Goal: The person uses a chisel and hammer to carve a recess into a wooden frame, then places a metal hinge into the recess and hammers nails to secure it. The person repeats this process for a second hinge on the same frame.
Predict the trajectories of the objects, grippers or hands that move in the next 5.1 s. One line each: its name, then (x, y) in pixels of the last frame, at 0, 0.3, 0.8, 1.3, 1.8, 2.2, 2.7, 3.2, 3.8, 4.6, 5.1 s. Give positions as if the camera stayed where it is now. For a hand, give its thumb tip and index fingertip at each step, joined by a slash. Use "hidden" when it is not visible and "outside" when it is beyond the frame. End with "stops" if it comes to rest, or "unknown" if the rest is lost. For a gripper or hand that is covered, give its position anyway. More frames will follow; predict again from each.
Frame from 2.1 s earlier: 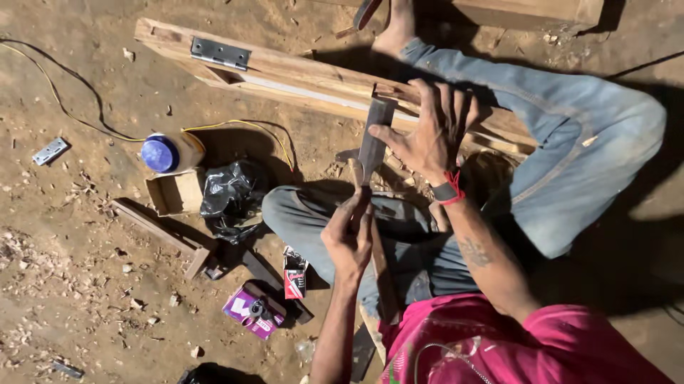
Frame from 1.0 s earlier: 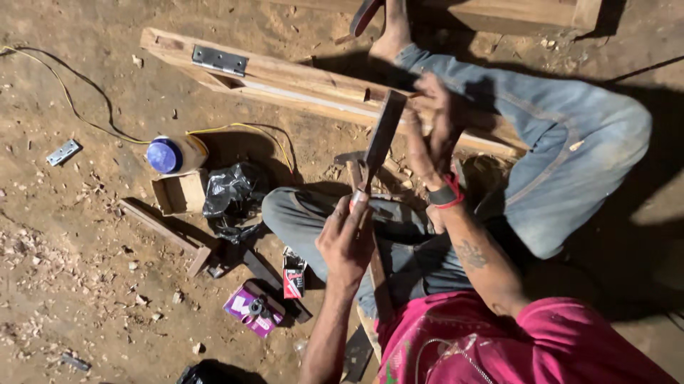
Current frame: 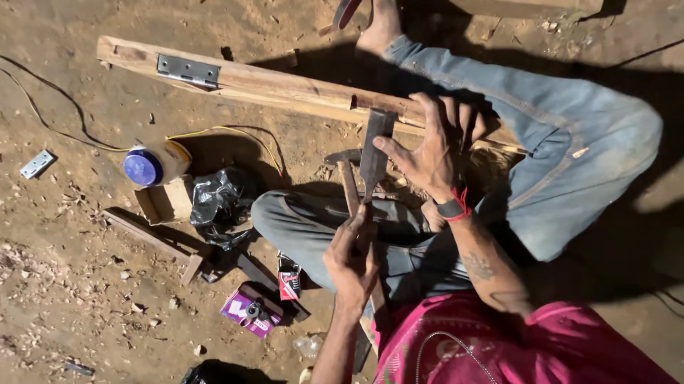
wide chisel with orange handle: (371, 178) (371, 169) (379, 180) (376, 173) (359, 186) (366, 182) (369, 176) (369, 181) (367, 190) (326, 205) (325, 210)
wooden frame with white panel: (315, 96) (317, 97) (319, 99) (312, 96) (314, 100) (314, 99) (311, 96) (306, 95) (331, 101) (347, 141) (336, 145)
left hand: (367, 236)/(360, 209) (367, 227)/(362, 207) (374, 236)/(369, 214) (371, 225)/(366, 205) (365, 233)/(355, 216) (362, 234)/(356, 216) (362, 236)/(358, 210) (365, 235)/(358, 213) (368, 236)/(358, 221) (331, 246)/(320, 234) (329, 255)/(316, 235)
right hand: (375, 143)/(415, 95) (379, 134)/(418, 94) (382, 146)/(421, 95) (384, 134)/(417, 97) (380, 153)/(423, 87) (373, 150)/(415, 95) (373, 144)/(413, 90) (372, 149)/(413, 94) (384, 126)/(410, 89) (390, 124)/(405, 98) (378, 115)/(385, 111)

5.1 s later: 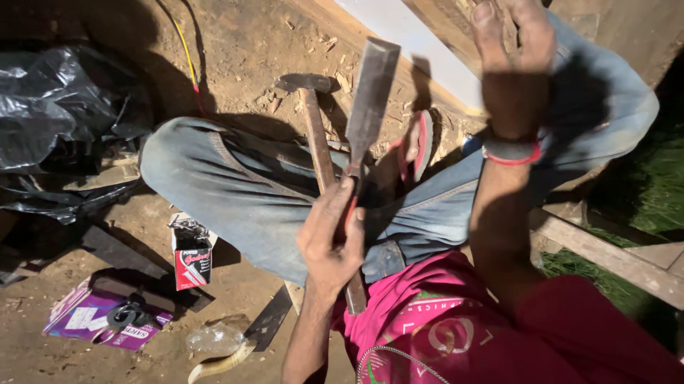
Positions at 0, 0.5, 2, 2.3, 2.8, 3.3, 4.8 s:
wide chisel with orange handle: (360, 144) (427, 133) (452, 99) (449, 100) (455, 98) (437, 84) (384, 127)
wooden frame with white panel: (438, 43) outside outside outside outside outside outside
left hand: (355, 210)/(347, 182) (406, 208)/(410, 176) (420, 190)/(429, 156) (420, 187)/(428, 150) (426, 191)/(431, 153) (409, 169)/(411, 136) (377, 211)/(351, 177)
right hand: (490, 16)/(490, 15) (524, 33)/(525, 2) (465, 47)/outside (471, 41)/outside (468, 38)/outside (466, 26)/outside (518, 27)/outside

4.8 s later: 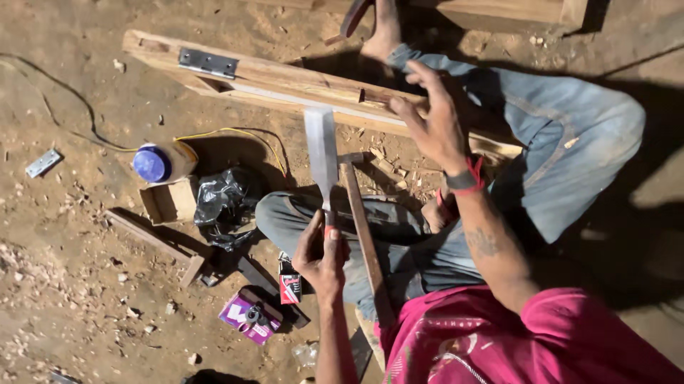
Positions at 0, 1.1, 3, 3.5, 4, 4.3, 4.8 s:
wide chisel with orange handle: (325, 179) (389, 151) stops
wooden frame with white panel: (321, 94) (357, 127) hidden (390, 101) (396, 120) (367, 120) (356, 92)
purple cardboard box: (251, 317) (251, 317) (243, 321) (240, 325) (232, 328) (236, 291) (235, 277)
dark metal hinge: hidden hidden hidden hidden hidden (242, 313) (284, 199)
brown cardboard box tray: hidden hidden (255, 301) (252, 304) (247, 305) (267, 289) (264, 270)
left hand: (334, 230)/(320, 211) (293, 220)/(287, 211) (235, 312)/(216, 301) (245, 294)/(238, 287) (244, 299)/(228, 294) (245, 302)/(249, 299) (292, 200)/(278, 196)
right hand: (391, 105)/(403, 66) (385, 65)/(383, 55) unknown

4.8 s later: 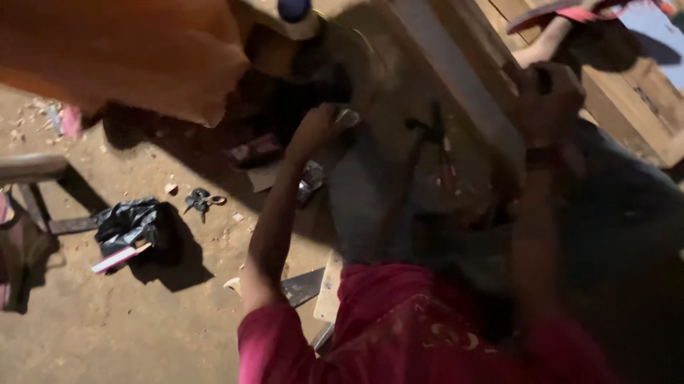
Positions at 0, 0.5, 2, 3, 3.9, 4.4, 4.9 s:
wooden frame with white panel: (470, 75) (514, 73) (509, 44) stops
dark metal hinge: (344, 118) (368, 52) (496, 91) (498, 88) (507, 87) (489, 128) (466, 140)
left hand: (351, 123)/(340, 115) (368, 55)/(372, 39) (495, 88)/(486, 99) (504, 79)/(490, 95) (493, 62)/(484, 86) (495, 125)/(492, 100) (474, 137)/(460, 130)
right hand: (532, 74)/(533, 72) (536, 71)/(538, 68) (567, 61)/(561, 55) (508, 83)/(511, 83) (528, 87)/(526, 76) (489, 143)/(492, 123) (475, 150)/(477, 144)

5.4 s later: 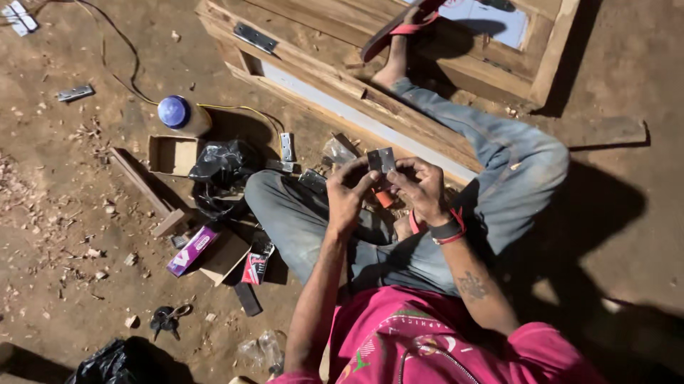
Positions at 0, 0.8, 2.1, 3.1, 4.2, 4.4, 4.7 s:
dark metal hinge: (382, 161) (377, 175) (375, 106) (386, 103) (377, 103) (392, 99) (394, 98)
left hand: (375, 174)/(371, 161) (368, 172)/(373, 172) (382, 110)/(381, 119) (204, 195)/(206, 184) (354, 114)/(355, 93) (387, 90)/(386, 68) (386, 102)/(386, 79)
right hand: (393, 174)/(394, 168) (389, 170)/(383, 168) (391, 107)/(392, 97) (400, 101)/(400, 95) (387, 103)/(387, 82) (409, 100)/(398, 85) (409, 100)/(398, 91)

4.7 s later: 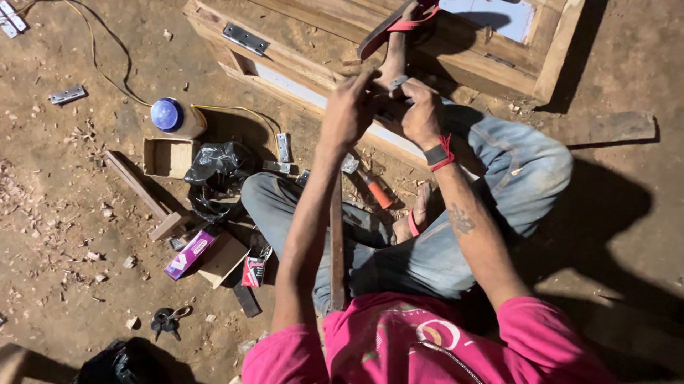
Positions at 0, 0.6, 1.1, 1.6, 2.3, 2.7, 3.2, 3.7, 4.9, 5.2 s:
hammer with wooden handle: (337, 229) (337, 229) (337, 229) (337, 229) (339, 223) (323, 203) (355, 159) (352, 148) (345, 186) (264, 197)
dark metal hinge: (387, 100) (378, 106) (377, 106) (377, 104) (375, 106) (375, 106) (373, 108) (377, 111) (374, 107) (371, 109)
left hand: (378, 105)/(378, 81) (347, 116)/(369, 102) (360, 115)/(374, 102) (361, 115)/(373, 101) (348, 156)/(331, 134) (328, 206)/(329, 187) (353, 181)/(343, 146) (352, 171)/(343, 135) (351, 211)/(340, 187) (322, 205)/(326, 203)
right hand: (403, 102)/(392, 92) (401, 90)/(396, 80) (386, 101)/(386, 94) (386, 100)/(388, 94) (386, 103)/(382, 84) (384, 105)/(385, 72) (386, 107)/(390, 95) (390, 107)/(389, 71) (384, 120)/(390, 112) (381, 123)/(389, 115)

